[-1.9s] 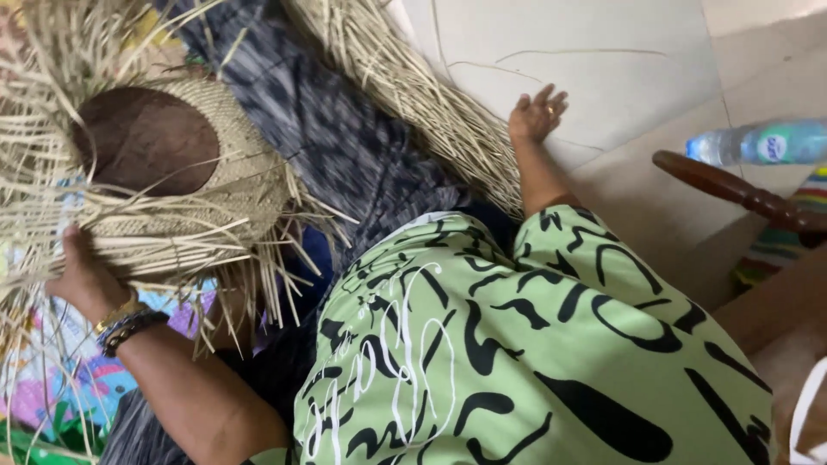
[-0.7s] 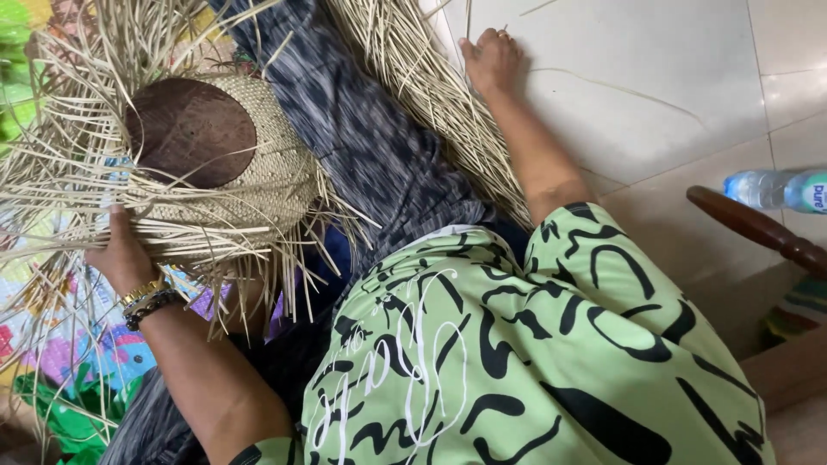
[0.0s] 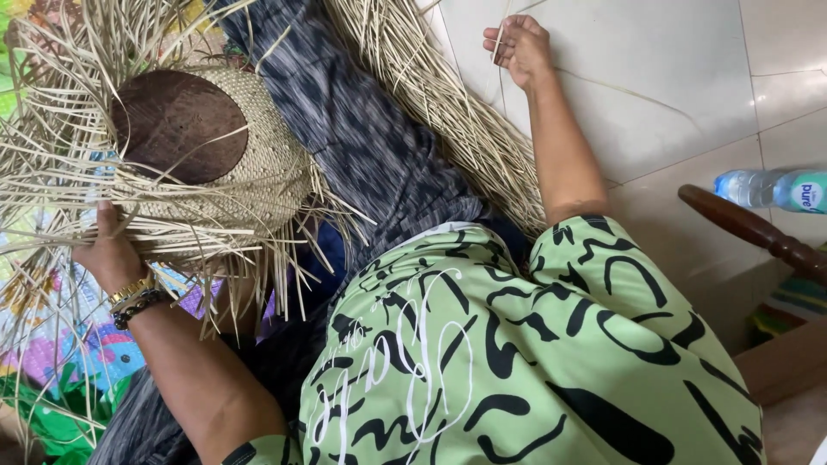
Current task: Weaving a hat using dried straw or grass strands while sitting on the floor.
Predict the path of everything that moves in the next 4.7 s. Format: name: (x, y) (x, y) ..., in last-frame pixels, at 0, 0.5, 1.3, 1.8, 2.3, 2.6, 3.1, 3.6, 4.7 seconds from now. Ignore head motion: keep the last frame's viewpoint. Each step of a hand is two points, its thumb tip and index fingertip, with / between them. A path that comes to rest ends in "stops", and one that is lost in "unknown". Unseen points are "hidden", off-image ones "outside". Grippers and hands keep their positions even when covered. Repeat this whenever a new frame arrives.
partly woven straw hat on a wooden form: (194, 149) (196, 147) (189, 149) (234, 145) (210, 147) (204, 160) (188, 234) (170, 212) (190, 191)
single dried straw strand: (500, 34) (506, 15) outside (181, 75) (118, 200) (133, 152) (165, 147) (102, 217) hidden
left hand: (102, 201)/(105, 209) (104, 200)/(109, 206) (99, 210)/(98, 216) (143, 175)/(113, 196) (123, 214)/(139, 226) (111, 216)/(130, 234) (142, 295)/(157, 305) (64, 305)/(84, 302) (131, 240)/(150, 238)
right hand: (507, 22)/(505, 20) (519, 14)/(513, 17) outside (157, 65)/(180, 63) (131, 187)/(144, 186) (139, 67)/(144, 71) outside (113, 223)/(87, 227) (119, 215)/(114, 209)

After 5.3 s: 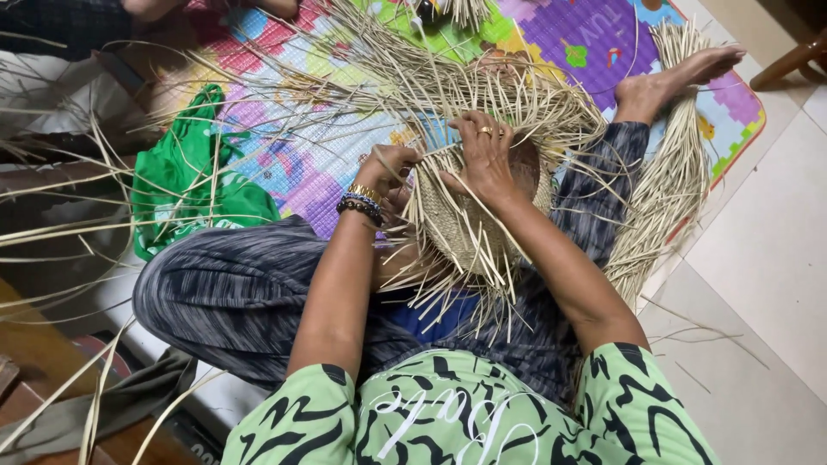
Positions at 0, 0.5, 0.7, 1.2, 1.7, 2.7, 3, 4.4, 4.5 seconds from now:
partly woven straw hat on a wooden form: (478, 194) (486, 194) (490, 191) (492, 194) (495, 196) (487, 202) stops
left hand: (415, 157)/(412, 162) (419, 177)/(423, 165) (419, 165)/(422, 160) (424, 165)/(423, 159) (434, 166)/(435, 165) (432, 161)/(432, 167) (431, 160)/(427, 166) (439, 153)/(424, 163) (440, 153)/(427, 164)
right hand: (438, 165)/(450, 124) (426, 164)/(426, 159) (429, 158)/(431, 153) (429, 162)/(430, 160) (428, 150)/(428, 138) (433, 157)/(437, 149) (445, 174)/(435, 167) (455, 166)/(446, 165) (453, 158)/(447, 158)

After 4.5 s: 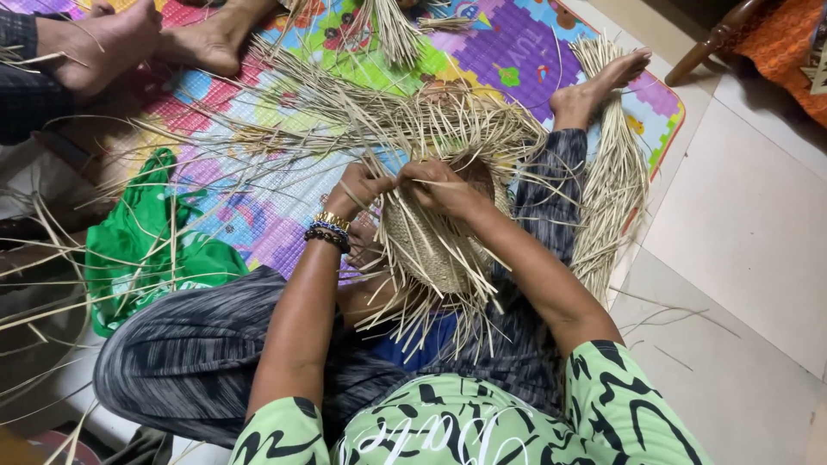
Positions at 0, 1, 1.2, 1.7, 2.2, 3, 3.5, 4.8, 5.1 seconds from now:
partly woven straw hat on a wooden form: (442, 220) (446, 220) (445, 224) (453, 217) (449, 217) (445, 216) (450, 218) (448, 247) (454, 245)
left hand: (395, 182)/(385, 193) (395, 187)/(391, 191) (393, 188)/(388, 190) (408, 177)/(398, 190) (402, 182)/(386, 190) (398, 182)/(387, 190) (410, 170)/(391, 192) (395, 204)/(382, 198) (400, 208)/(386, 206)
right hand: (406, 185)/(401, 186) (405, 194)/(410, 193) (407, 204)/(413, 203) (400, 190)/(405, 203) (434, 237)/(424, 232) (454, 217)/(452, 226) (589, 263)/(578, 267) (491, 215)/(502, 217) (484, 208)/(490, 190)

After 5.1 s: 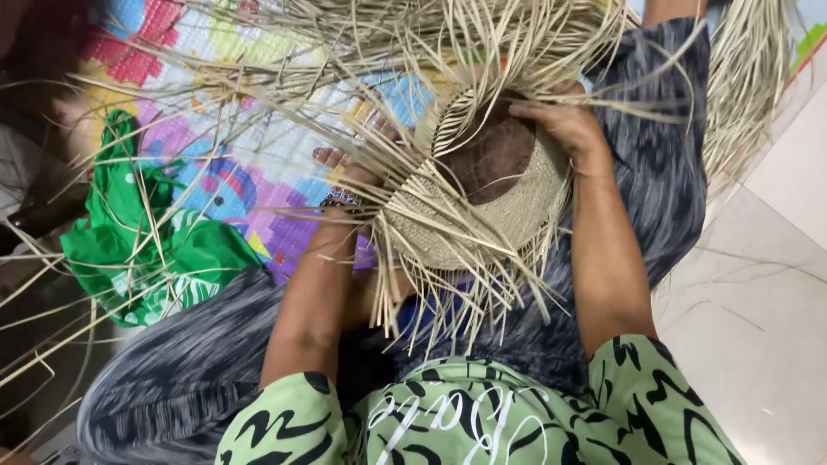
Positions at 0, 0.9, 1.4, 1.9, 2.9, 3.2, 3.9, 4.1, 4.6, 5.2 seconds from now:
left hand: (403, 130)/(385, 127) (355, 206)/(370, 210) (381, 209)/(376, 204) (384, 212)/(384, 208) (436, 172)/(399, 177) (446, 172)/(411, 182) (441, 162)/(406, 154) (445, 163)/(406, 154) (433, 161)/(403, 165) (404, 195)/(399, 196)
right hand: (514, 129)/(525, 99) (512, 167)/(504, 148) (401, 188)/(377, 206) (394, 288)/(371, 267) (452, 276)/(443, 276) (445, 183)/(450, 183) (450, 163)/(451, 158) (447, 164)/(447, 156) (455, 164)/(454, 161) (434, 190)/(431, 187)

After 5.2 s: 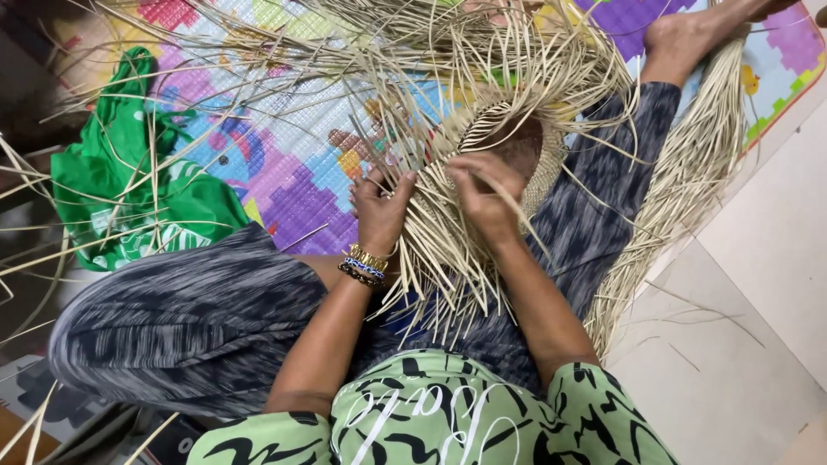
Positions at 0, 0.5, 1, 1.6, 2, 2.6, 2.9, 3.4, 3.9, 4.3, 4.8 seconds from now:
left hand: (417, 170)/(408, 171) (399, 170)/(377, 181) (387, 187)/(386, 192) (383, 182)/(385, 190) (385, 177)/(390, 182) (387, 181)/(393, 187) (392, 177)/(392, 182) (381, 161)/(388, 172) (391, 178)/(392, 164) (398, 174)/(398, 173) (407, 171)/(412, 173)
right hand: (449, 171)/(447, 167) (355, 252)/(342, 244) (365, 273)/(351, 262) (451, 173)/(470, 106) (408, 182)/(393, 163) (410, 174)/(409, 157) (393, 173)/(400, 161) (408, 170)/(398, 168) (407, 189)/(405, 177) (413, 143)/(403, 159) (403, 163)/(407, 164)

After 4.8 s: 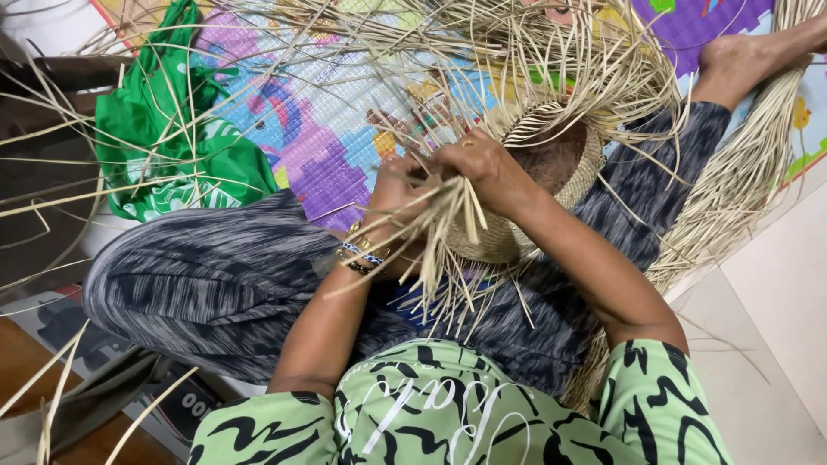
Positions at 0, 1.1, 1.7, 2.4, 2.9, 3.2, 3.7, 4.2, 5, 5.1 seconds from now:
left hand: (438, 173)/(442, 175) (432, 167)/(428, 177) (449, 172)/(440, 180) (438, 178)/(429, 173) (440, 169)/(438, 169) (446, 170)/(445, 172) (453, 162)/(442, 172) (455, 167)/(449, 170) (450, 168)/(454, 159) (450, 169)/(455, 159)
right hand: (436, 165)/(439, 165) (445, 187)/(449, 178) (436, 167)/(432, 141) (444, 163)/(446, 157) (453, 169)/(453, 166) (466, 163)/(463, 157) (453, 159)/(455, 149) (455, 161)/(449, 154) (457, 150)/(455, 138) (456, 148)/(454, 140)

